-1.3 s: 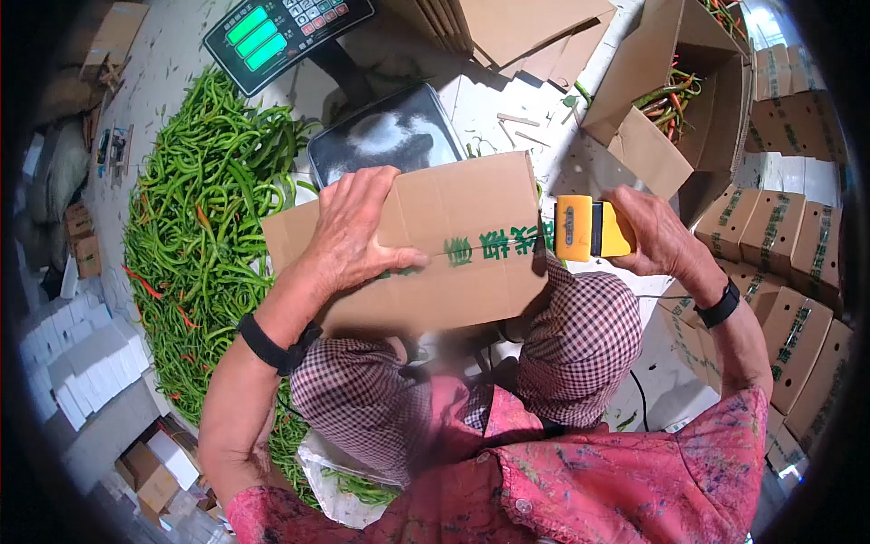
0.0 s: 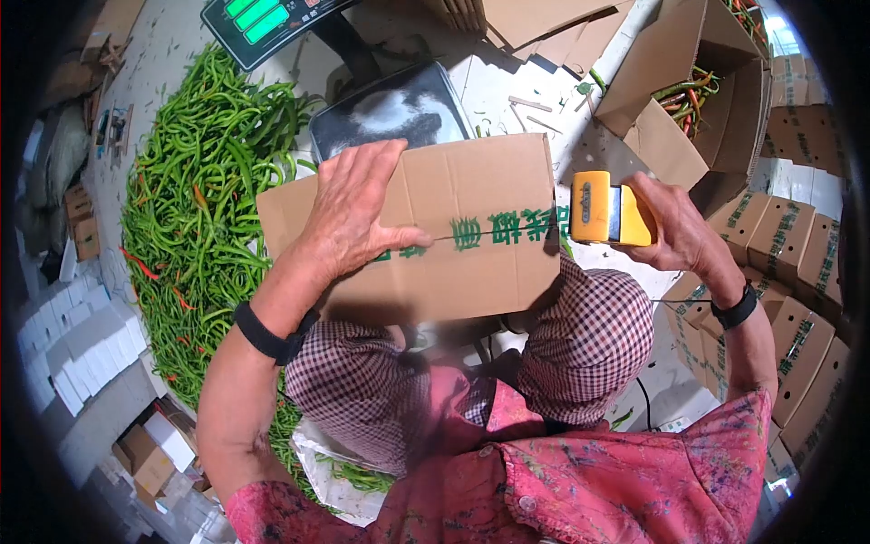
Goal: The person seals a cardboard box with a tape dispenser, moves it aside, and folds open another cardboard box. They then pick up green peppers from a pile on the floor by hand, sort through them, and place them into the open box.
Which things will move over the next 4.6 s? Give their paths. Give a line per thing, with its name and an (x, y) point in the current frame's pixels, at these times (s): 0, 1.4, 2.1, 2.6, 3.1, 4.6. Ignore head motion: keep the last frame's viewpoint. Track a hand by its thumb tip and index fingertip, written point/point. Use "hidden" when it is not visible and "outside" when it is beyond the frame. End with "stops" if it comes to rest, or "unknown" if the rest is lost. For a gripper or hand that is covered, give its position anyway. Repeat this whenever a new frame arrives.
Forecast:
cardboard box with green-printed tape: (412, 231) (410, 233) (416, 226) (424, 222) (441, 219) (416, 240)
yellow tape dispenser: (609, 211) (620, 224) (602, 223) (626, 222) (560, 207) hidden
right hand: (621, 245)/(628, 202) (630, 271)/(636, 218) (612, 248)/(611, 204) (638, 235)/(642, 209) (581, 220)/(581, 195) (577, 155)/(586, 123)

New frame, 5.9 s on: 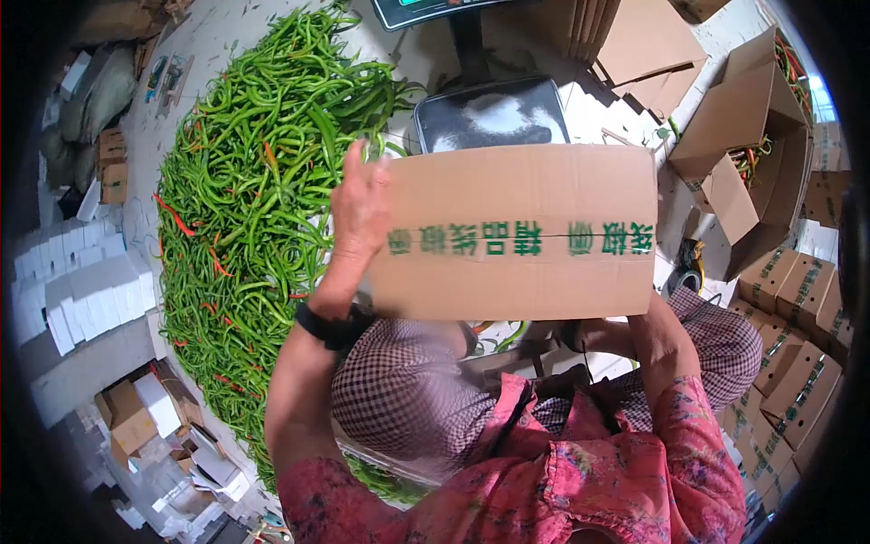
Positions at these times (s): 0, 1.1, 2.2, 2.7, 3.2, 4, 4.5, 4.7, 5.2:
cardboard box with green-printed tape: (508, 234) (487, 131) (526, 144) (540, 153) (517, 150) stops
flattened cardboard sheets: hidden hidden hidden hidden (836, 243) (817, 207) hidden hidden outside
left hand: (384, 162)/(359, 142) (310, 219)/(318, 181) (388, 175)/(393, 134) (454, 175)/(429, 139) (359, 204)/(344, 179) (447, 294)/(431, 279) (460, 299)/(446, 281) (459, 304)/(446, 285) (462, 295)/(449, 278)
right hand: (591, 196)/(569, 199) (594, 307)/(598, 301) (664, 166)/(646, 150) (580, 178)/(576, 138) (756, 180)/(746, 161) (785, 245)/(790, 243) unknown

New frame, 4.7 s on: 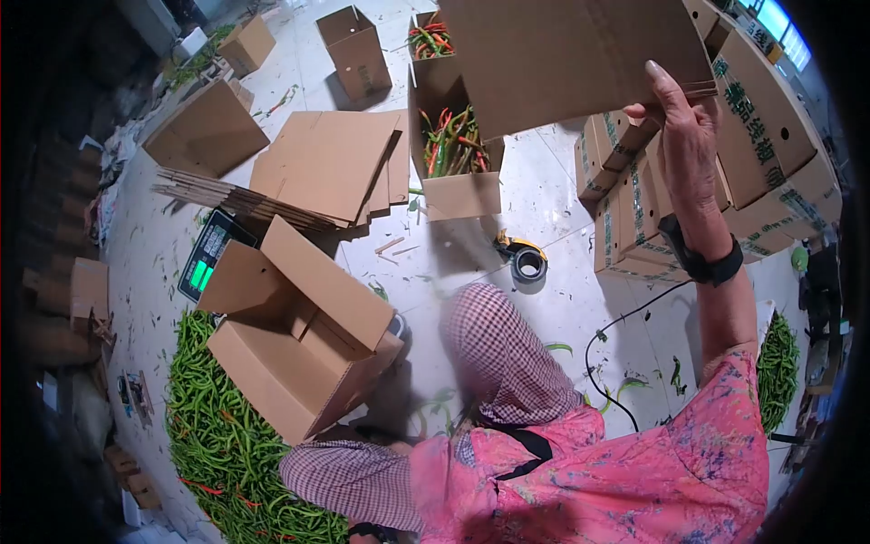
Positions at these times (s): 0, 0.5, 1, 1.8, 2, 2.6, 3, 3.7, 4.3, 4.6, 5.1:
flattened cardboard sheets: (578, 57) (279, 143) (295, 214) stops
open box of red and green peppers: (455, 140) (455, 140) (455, 140) (451, 137) (458, 136) (429, 162) (433, 181) (433, 181) (433, 181) hidden hidden
left hand: (349, 426)/(342, 421) (347, 420)/(341, 417) (353, 407)/(347, 403) (394, 310)/(391, 306) (403, 301)/(401, 297) (434, 269)/(431, 267) (443, 262)/(440, 261) (355, 449)/(353, 449) (291, 473)/(283, 471) (232, 424)/(218, 424) (233, 408)/(224, 413)
right hand: (655, 72)/(640, 79) (325, 204)/(326, 185) (447, 225)/(448, 226) (433, 186)/(433, 160) (437, 196)/(436, 191) (416, 230)/(412, 227) (520, 271)/(523, 259) (513, 325)/(513, 314) (300, 450)/(312, 446) (295, 393)/(309, 399) (364, 435)/(370, 426)

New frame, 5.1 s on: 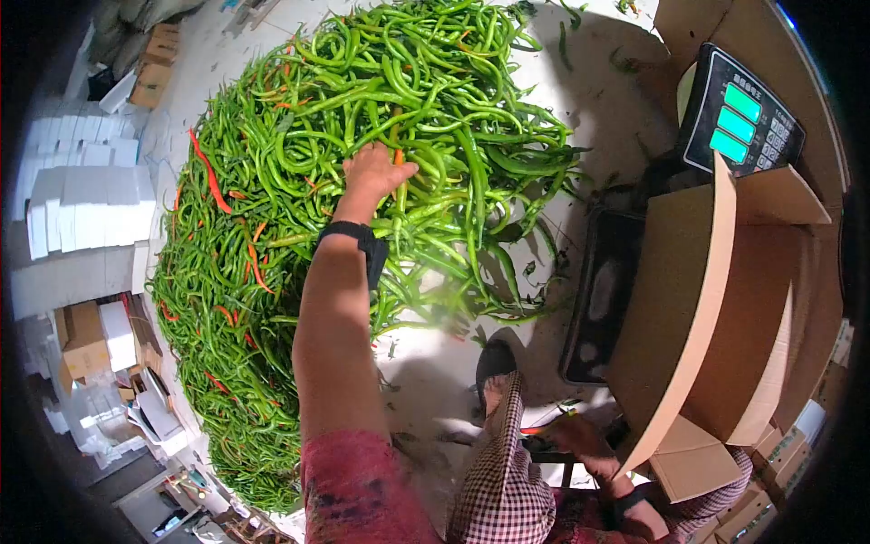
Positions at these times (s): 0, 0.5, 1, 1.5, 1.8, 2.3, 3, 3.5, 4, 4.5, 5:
bunch of long green peppers: hidden hidden hidden hidden hidden hidden (422, 310) (425, 320) (392, 364) (267, 540) outside
left hand: (412, 171)/(379, 151) (421, 209)/(403, 185) (409, 287)/(385, 267) (455, 284)/(450, 262) (558, 144)/(551, 99) (557, 162)/(554, 124) (412, 269)/(371, 224) (442, 301)/(405, 261) (363, 369)/(338, 322) (264, 520)/(234, 482) outside
right hand: (555, 440)/(557, 424) (519, 303)/(535, 280) (420, 388)/(418, 370) (553, 377)/(555, 367) (548, 409)/(549, 398) (557, 423)/(556, 411) (545, 421)/(545, 413) (532, 428)/(530, 415) (562, 453)/(563, 436) (566, 484)/(567, 470) (590, 541)/(586, 521)

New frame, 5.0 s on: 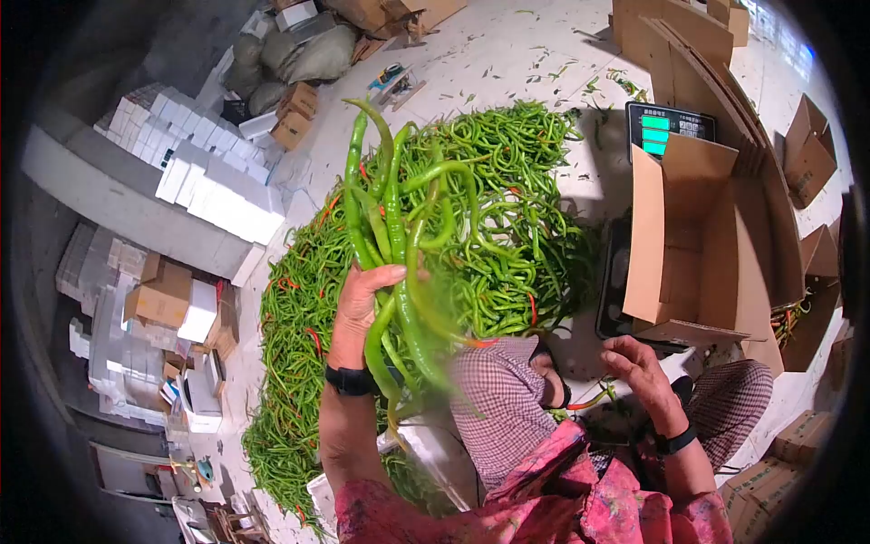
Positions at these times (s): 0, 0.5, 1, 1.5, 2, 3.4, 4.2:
bunch of long green peppers: (398, 258) (488, 302) (543, 348) (583, 362) (540, 352) (554, 361) (549, 345)
curved green pepper: (462, 170) (552, 206) (625, 265) (651, 310) (620, 356) (674, 343) (694, 263)
green pepper with a red tip: (415, 279) (482, 315) (512, 352) (508, 356) (527, 339) (692, 305) (663, 289)
long green pepper: (398, 265) (482, 301) (533, 353) (565, 361) (541, 357) (537, 346) (553, 342)
left hand: (400, 270)/(407, 246) (485, 318)/(497, 285) (540, 361)/(550, 354) (572, 366)/(591, 359) (545, 352)/(555, 340) (536, 350)/(542, 304) (550, 345)/(552, 311)
right hand: (610, 356)/(606, 350) (602, 298)/(611, 268) (641, 267)/(628, 271) (672, 297)/(658, 301) (611, 376)/(616, 372) (720, 319)/(699, 299) (562, 397)/(574, 392)

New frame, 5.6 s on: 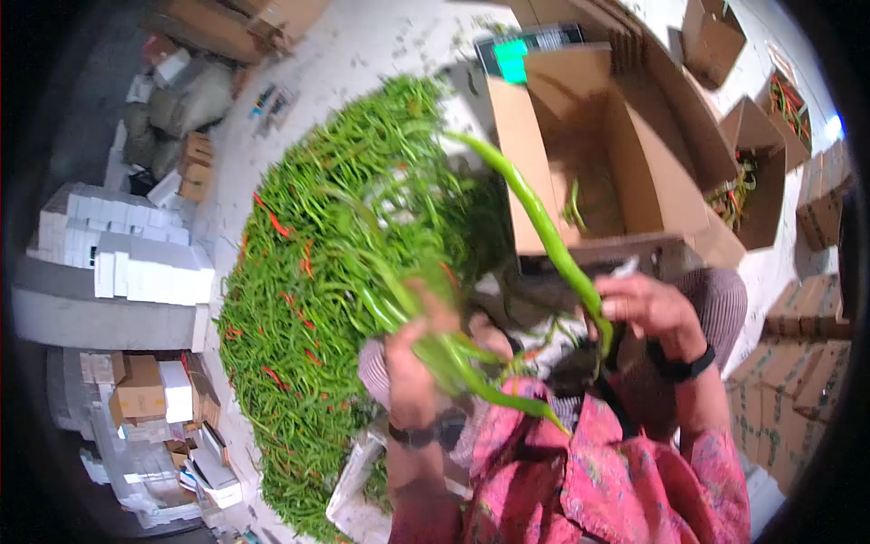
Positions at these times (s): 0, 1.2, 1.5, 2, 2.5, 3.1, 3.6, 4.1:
bunch of long green peppers: (424, 320) (405, 327) (416, 301) (405, 315) (395, 341) (415, 334) (437, 334) (436, 323)
long green pepper: (551, 238) (530, 302) (523, 304) (504, 310) (522, 285) (545, 290) (522, 316) (489, 328)
hooked green pepper: hidden hidden hidden (495, 292) (525, 268) (544, 262) (534, 275) (472, 292)
left hand: (423, 323)/(419, 283) (380, 316)/(379, 281) (392, 294)/(387, 268) (380, 305)/(378, 271) (369, 325)/(366, 290) (395, 318)/(392, 283) (427, 315)/(429, 279) (430, 305)/(441, 285)
right hand: (602, 311)/(581, 314) (557, 323)/(556, 316) (535, 318)/(533, 297) (523, 319)/(518, 302) (566, 314)/(534, 317) (583, 309)/(545, 308) (529, 329)/(511, 309) (522, 350)/(512, 318)

